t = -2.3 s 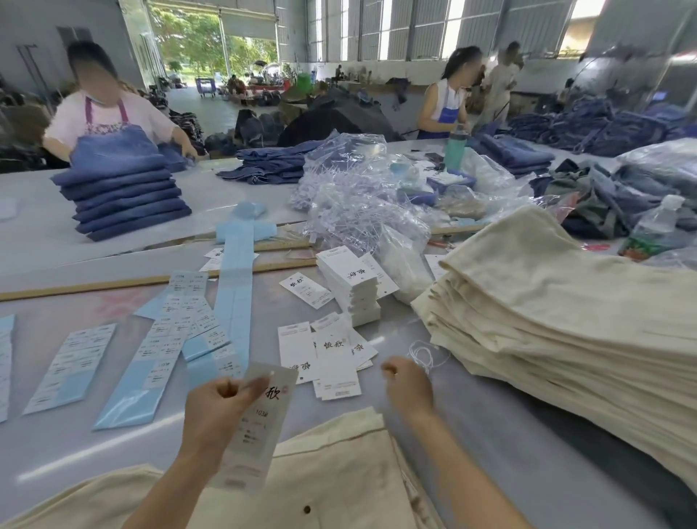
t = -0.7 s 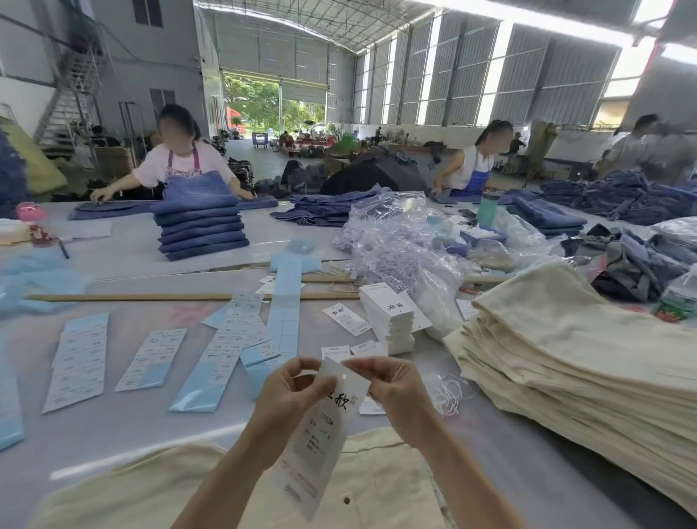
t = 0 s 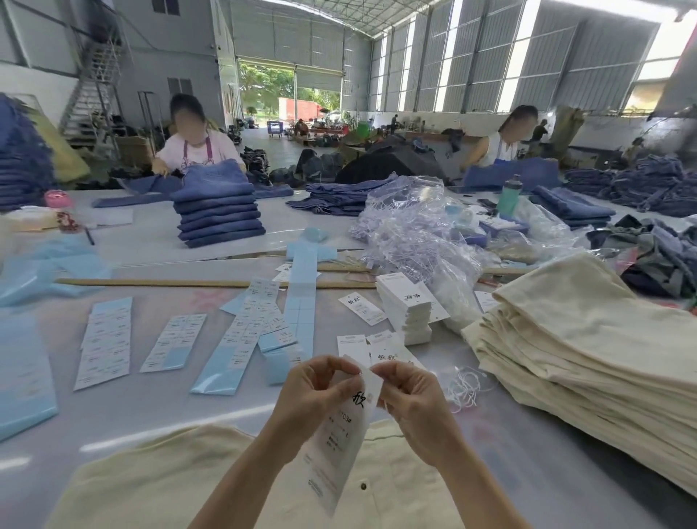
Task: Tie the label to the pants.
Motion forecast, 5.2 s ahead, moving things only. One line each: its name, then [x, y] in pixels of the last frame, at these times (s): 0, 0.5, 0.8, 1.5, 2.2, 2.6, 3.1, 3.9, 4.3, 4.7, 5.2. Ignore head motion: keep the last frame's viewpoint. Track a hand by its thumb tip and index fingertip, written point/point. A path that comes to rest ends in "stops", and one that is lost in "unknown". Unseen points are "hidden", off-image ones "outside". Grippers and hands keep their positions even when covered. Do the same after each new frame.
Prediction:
white paper hang tag: [342, 436] [343, 437] [348, 418] [360, 427] [325, 487] [355, 386] stops
thin white tag string: [384, 406] [390, 419] [353, 372] [357, 373] [378, 475] [420, 438] [408, 443] [406, 430] [389, 421] [393, 422] [412, 405]
cream pants: [278, 483] [278, 483] [278, 483] [278, 483] [278, 483] [278, 483] [292, 471] [291, 465] stops
left hand: [365, 385]/[362, 378] [366, 380]/[358, 375] [350, 389]/[353, 370] [350, 380]/[351, 369] [327, 448]/[333, 453] [399, 439]/[404, 440] [410, 410]/[411, 413] [402, 422]/[406, 418] [396, 410]/[397, 409] [398, 410]/[398, 411] [410, 402]/[411, 399]
right hand: [365, 378]/[360, 375] [362, 383]/[364, 368] [357, 378]/[371, 367] [348, 374]/[368, 367] [422, 494]/[420, 499] [430, 470]/[421, 460] [414, 445]/[420, 439] [422, 430]/[427, 417] [399, 416]/[389, 402] [397, 412]/[396, 405] [414, 401]/[412, 397]

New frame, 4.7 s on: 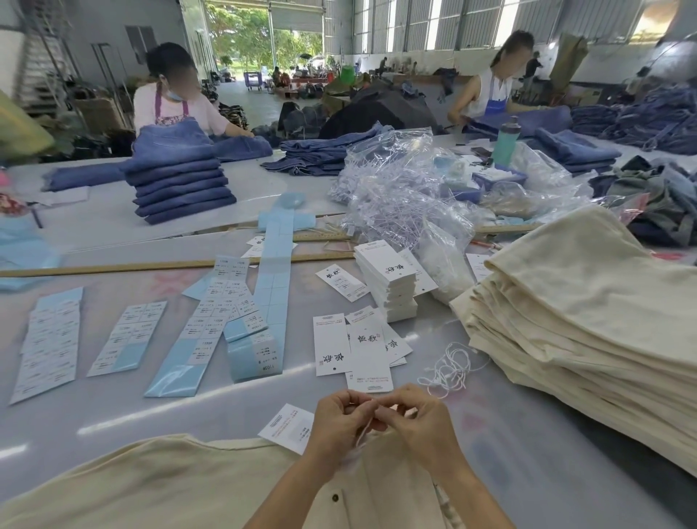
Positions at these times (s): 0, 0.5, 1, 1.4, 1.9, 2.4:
thin white tag string: [368, 423] [390, 403] [387, 402] [387, 403] [378, 402] [376, 401]
left hand: [375, 406]/[374, 409] [387, 401]/[387, 398] [389, 410]/[367, 394] [384, 409]/[365, 397] [383, 410]/[365, 397] [387, 401]/[368, 392]
right hand: [373, 412]/[370, 405] [392, 398]/[390, 393] [389, 401]/[387, 399] [388, 404]/[386, 402] [385, 405]/[382, 407] [383, 403]/[378, 406]

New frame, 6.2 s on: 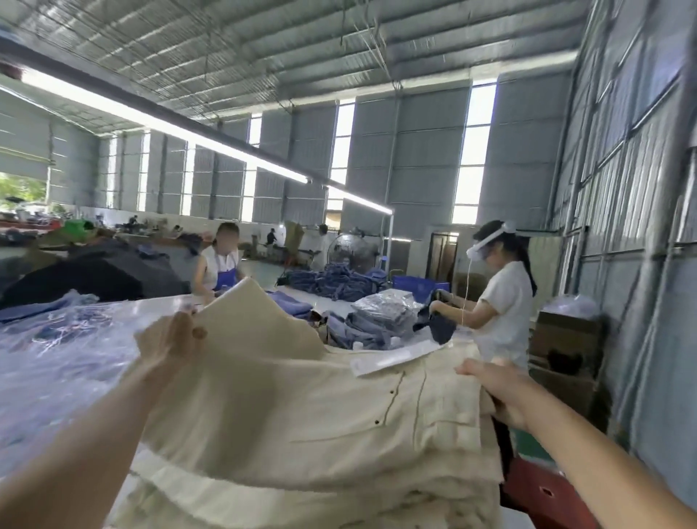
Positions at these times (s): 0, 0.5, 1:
white paper hang tag: [394, 358] [385, 395] [388, 396]
cream pants: [316, 404] [319, 452] [319, 452]
right hand: [456, 374]/[457, 373] [441, 414]/[441, 417] [447, 406]/[449, 414]

